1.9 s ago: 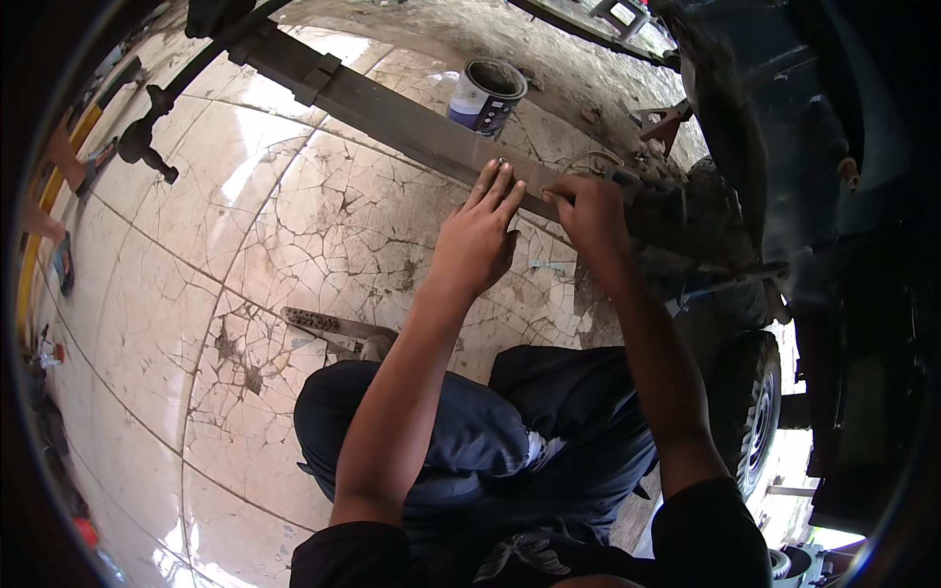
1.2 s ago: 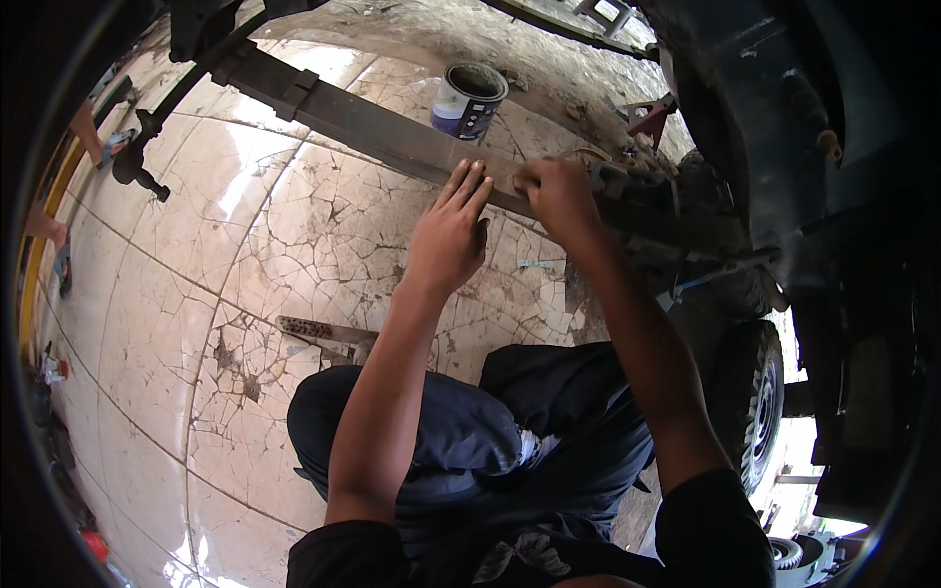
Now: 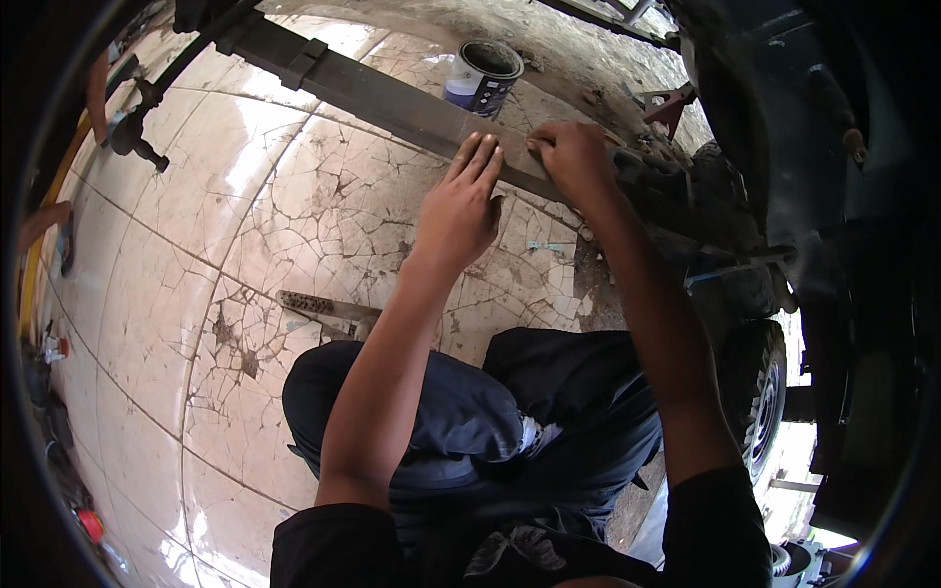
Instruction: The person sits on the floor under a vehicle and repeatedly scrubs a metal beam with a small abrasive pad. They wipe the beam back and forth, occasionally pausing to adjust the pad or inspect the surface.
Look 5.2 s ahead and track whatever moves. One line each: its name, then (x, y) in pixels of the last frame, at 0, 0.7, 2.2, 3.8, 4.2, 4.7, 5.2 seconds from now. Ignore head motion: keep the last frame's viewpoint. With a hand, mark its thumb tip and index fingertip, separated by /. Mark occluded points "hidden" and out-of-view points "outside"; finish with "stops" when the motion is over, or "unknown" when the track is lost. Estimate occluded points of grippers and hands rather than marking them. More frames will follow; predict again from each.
small brown abrasive pad: (537, 148) (533, 168) (531, 147) (519, 164) stops
left hand: (494, 194)/(498, 146) (485, 184)/(499, 142) (474, 179)/(476, 133) (482, 197)/(481, 145) (485, 198)/(483, 143) stops
right hand: (534, 141)/(532, 140) (536, 165)/(532, 163) (533, 145)/(530, 141) (517, 156)/(518, 152) (518, 166)/(518, 163) (522, 159)/(520, 158) (516, 152)/(520, 146)

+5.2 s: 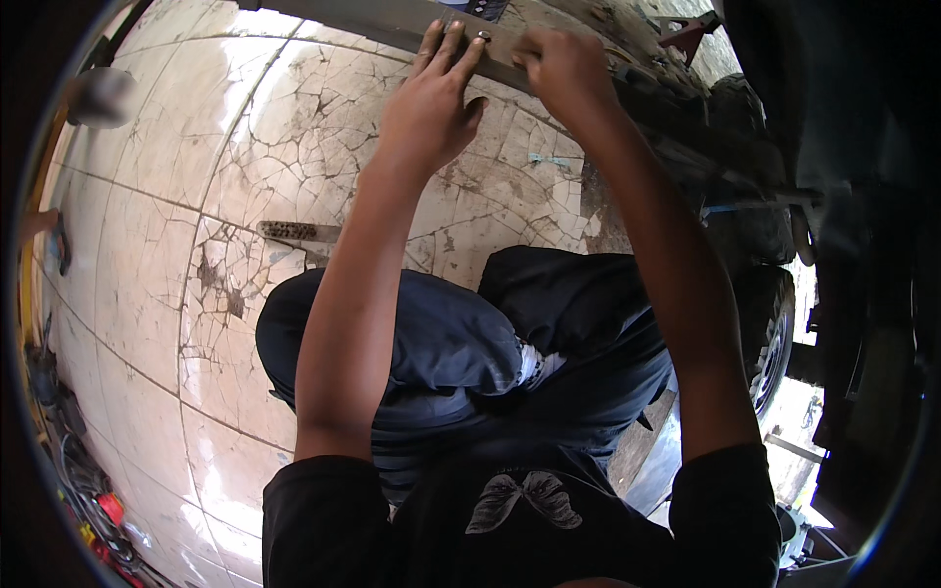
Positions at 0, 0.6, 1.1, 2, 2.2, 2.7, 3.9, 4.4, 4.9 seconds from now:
small brown abrasive pad: (520, 59) (527, 68) (517, 65) (513, 63) (515, 46) (504, 42) (545, 173) (524, 174) (520, 164)
left hand: (481, 95)/(481, 36) (487, 100)/(483, 38) (441, 102)/(448, 29) (445, 105)/(447, 30) (454, 103)/(454, 30) (455, 100)/(451, 28) (511, 134)/(517, 119) (524, 165)/(521, 161) (524, 152)/(519, 151)
right hand: (516, 52)/(520, 47) (522, 66)/(520, 57) (520, 59)/(514, 57) (511, 59)/(512, 57) (514, 44)/(513, 40) (504, 37)/(506, 35) (538, 171)/(536, 166) (534, 169)/(528, 163) (523, 170)/(525, 162)

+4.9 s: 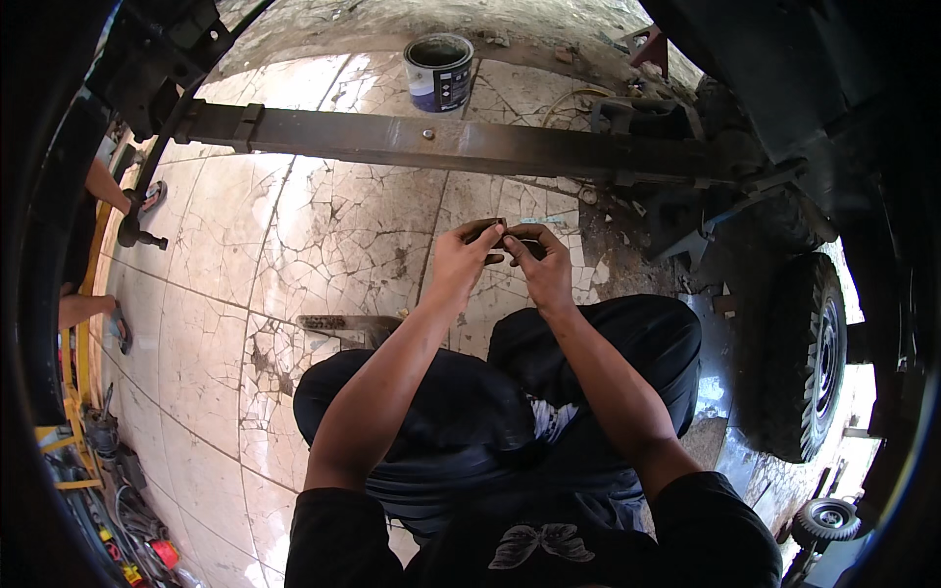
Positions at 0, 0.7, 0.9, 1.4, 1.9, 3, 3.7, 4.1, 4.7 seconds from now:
small brown abrasive pad: (503, 235) (503, 241) (505, 243) (496, 240) (493, 235) (489, 147) (490, 156) (491, 158) (471, 138)
left hand: (500, 224)/(501, 223) (489, 238)/(492, 227) (494, 240)/(499, 226) (490, 226)/(494, 223) (489, 235)/(487, 231) (477, 145)/(485, 142) (477, 157)/(490, 150) (479, 158)/(491, 156) (478, 134)/(477, 126)
right hand: (506, 240)/(509, 232) (514, 236)/(513, 223) (515, 238)/(511, 229) (511, 234)/(506, 228) (499, 237)/(503, 216) (511, 224)/(505, 214) (493, 237)/(489, 230) (485, 241)/(484, 236) (462, 267)/(467, 266)

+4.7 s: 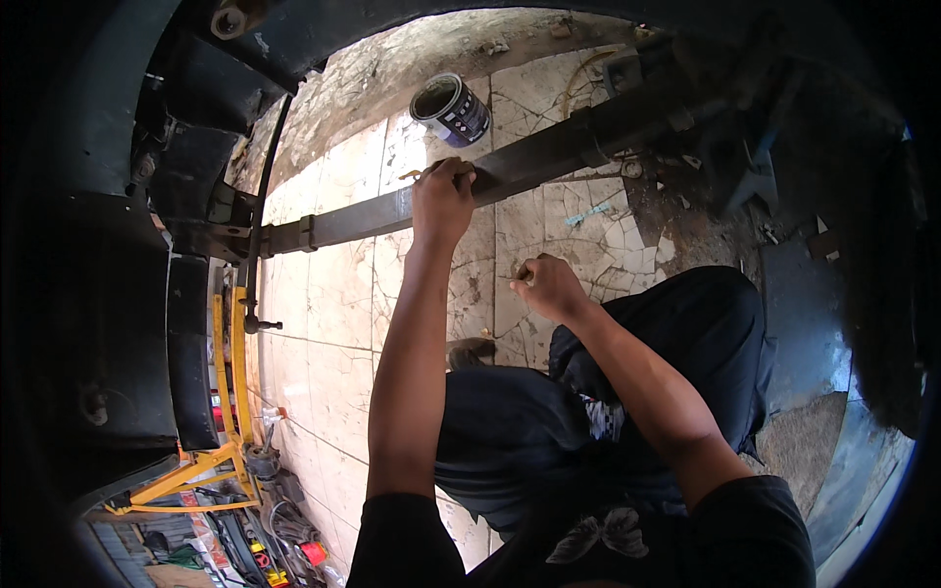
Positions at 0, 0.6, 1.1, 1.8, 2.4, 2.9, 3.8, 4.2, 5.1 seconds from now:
small brown abrasive pad: (465, 176) (447, 167) (450, 164) (450, 164) (463, 188) (460, 192) (476, 172) (480, 189) (475, 180)
left hand: (468, 171)/(466, 164) (466, 173)/(469, 159) (459, 169)/(469, 156) (450, 164)/(457, 157) (467, 183)/(472, 174) (470, 186)/(470, 176) (465, 168)/(468, 163) (476, 183)/(481, 177) (475, 176)/(480, 169)
right hand: (513, 284)/(523, 280) (511, 289)/(516, 277) (520, 290)/(520, 280) (514, 286)/(520, 263) (523, 263)/(533, 241) (518, 268)/(528, 247) (527, 285)/(514, 239) (575, 223)/(567, 174) (564, 215)/(573, 173)

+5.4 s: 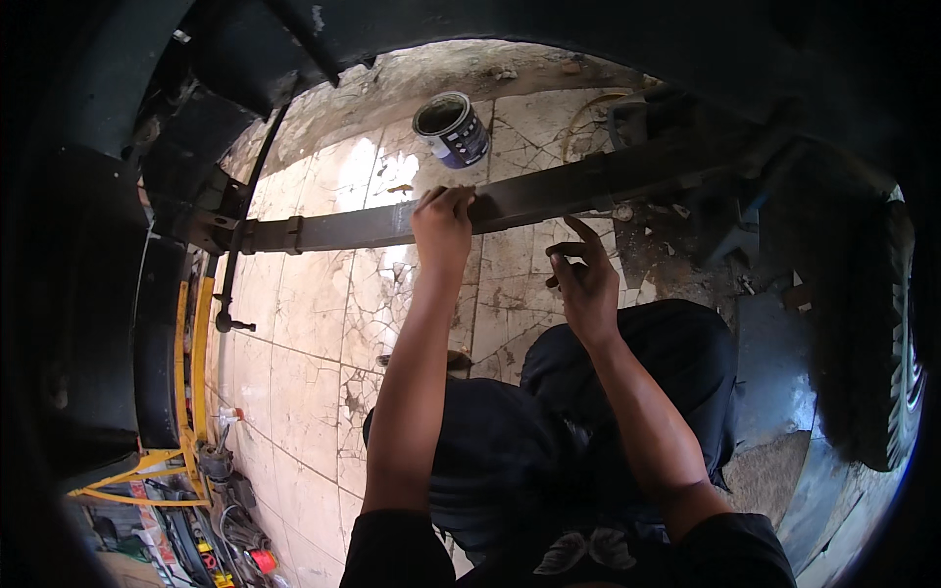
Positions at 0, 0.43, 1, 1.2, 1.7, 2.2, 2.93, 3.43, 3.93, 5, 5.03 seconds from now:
small brown abrasive pad: (465, 198) (467, 219) (464, 197) (474, 218) (489, 214) (495, 211) (491, 185) (497, 187) (508, 185) (525, 215) (522, 222)
left hand: (465, 196)/(471, 190) (470, 213)/(474, 205) (467, 192)/(468, 187) (480, 210)/(481, 204) (493, 209)/(499, 203) (506, 200)/(511, 195) (495, 182)/(500, 176) (499, 185)/(503, 181) (509, 182)/(514, 178) (530, 206)/(536, 201) (528, 209)/(534, 204)
right hand: (557, 257)/(569, 221) (556, 255)/(565, 224) (549, 264)/(556, 228) (549, 262)/(556, 225) (556, 266)/(564, 227) (563, 262)/(573, 223) (557, 258)/(563, 226) (562, 248)/(567, 232) (559, 252)/(564, 235) (574, 248)/(584, 225) (572, 249)/(582, 225)

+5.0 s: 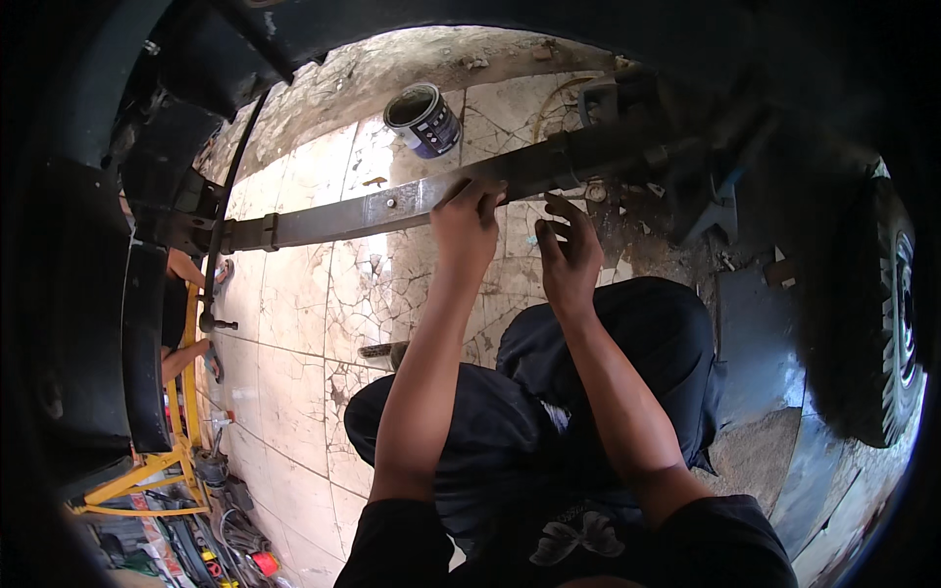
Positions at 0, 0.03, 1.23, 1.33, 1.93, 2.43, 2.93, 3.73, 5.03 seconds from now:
small brown abrasive pad: (490, 196) (487, 202) (424, 282) (440, 274) (489, 259) stops
left hand: (494, 186)/(500, 181) (493, 189)/(498, 184) (446, 273)/(442, 261) (457, 266)/(454, 256) (482, 255)/(490, 253) (475, 251)/(486, 249) (472, 253)/(482, 247) (471, 253)/(478, 254) (476, 256)/(485, 247)
right hand: (541, 226)/(550, 202) (538, 227)/(548, 203) (510, 240)/(515, 215) (493, 257)/(497, 231) (491, 267)/(494, 249) (507, 244)/(503, 247) (503, 251)/(504, 238) (498, 255)/(497, 244) (504, 245)/(516, 240)

